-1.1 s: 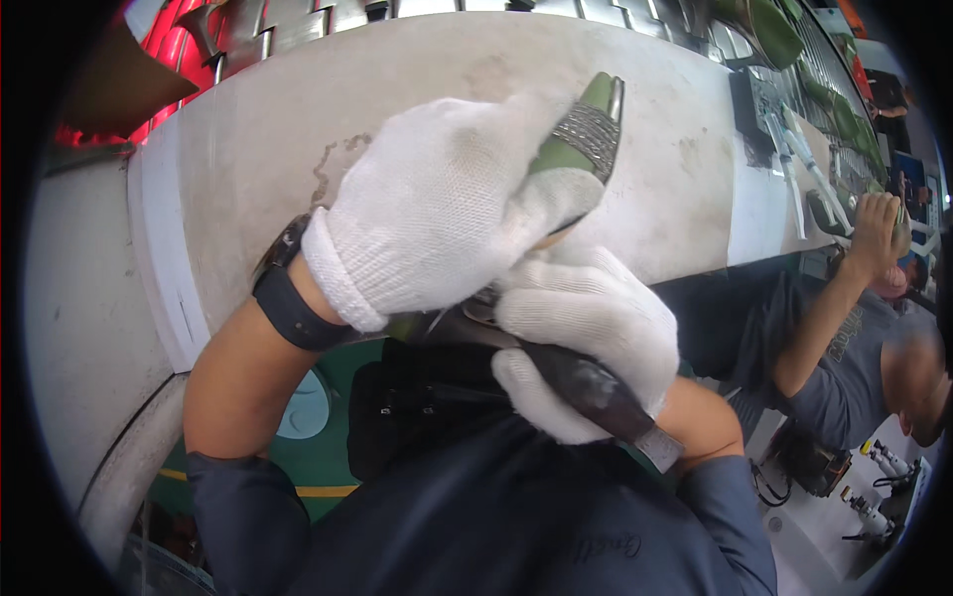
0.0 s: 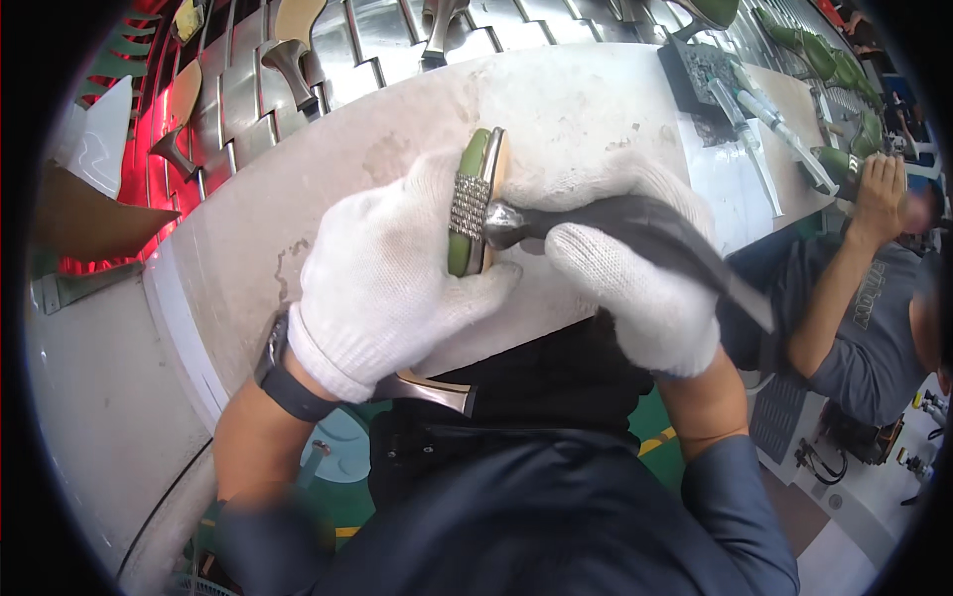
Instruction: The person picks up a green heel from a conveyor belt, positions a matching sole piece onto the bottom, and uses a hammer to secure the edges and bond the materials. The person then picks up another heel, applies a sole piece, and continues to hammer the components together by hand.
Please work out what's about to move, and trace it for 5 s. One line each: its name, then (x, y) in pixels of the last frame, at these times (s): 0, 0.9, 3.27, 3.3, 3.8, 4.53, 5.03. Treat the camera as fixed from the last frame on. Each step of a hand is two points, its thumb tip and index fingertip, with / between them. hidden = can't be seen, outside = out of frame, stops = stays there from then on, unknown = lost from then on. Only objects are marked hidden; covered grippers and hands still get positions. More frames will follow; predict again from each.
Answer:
silver high-heeled shoe on green last: (454, 253) (485, 377) (377, 300) (377, 300) (375, 299) (381, 304) (384, 319)
dark cobbler's hammer: (633, 231) (728, 314) (613, 407) (615, 404) (588, 252) (517, 161) (529, 214)
left hand: (502, 255)/(471, 152) (565, 361)/(583, 257) (445, 357)/(423, 353) (445, 356)/(423, 354) (450, 351)/(427, 366) (458, 351)/(444, 363) (413, 374)/(329, 217)
right hand: (565, 225)/(527, 191) (687, 406)/(696, 346) (531, 431)/(521, 392) (534, 425)/(523, 385) (496, 315)/(487, 272) (408, 262)/(452, 264) (468, 129)/(444, 169)

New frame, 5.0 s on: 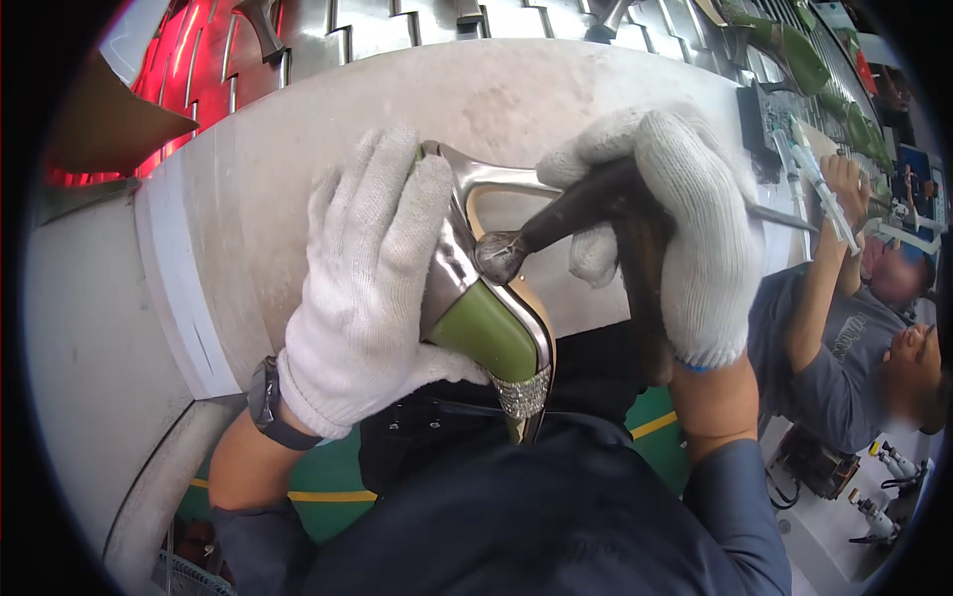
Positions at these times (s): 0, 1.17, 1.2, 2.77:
silver high-heeled shoe on green last: (462, 283) (487, 275) (481, 274) outside
dark cobbler's hammer: (622, 209) (659, 256) (650, 236) (722, 161)
left hand: (461, 346)/(442, 156) (476, 311)/(546, 245) (473, 308)/(539, 243) (401, 281)/(385, 262)
right hand: (655, 125)/(587, 146) (717, 258)/(649, 240) (699, 215)/(630, 206) outside

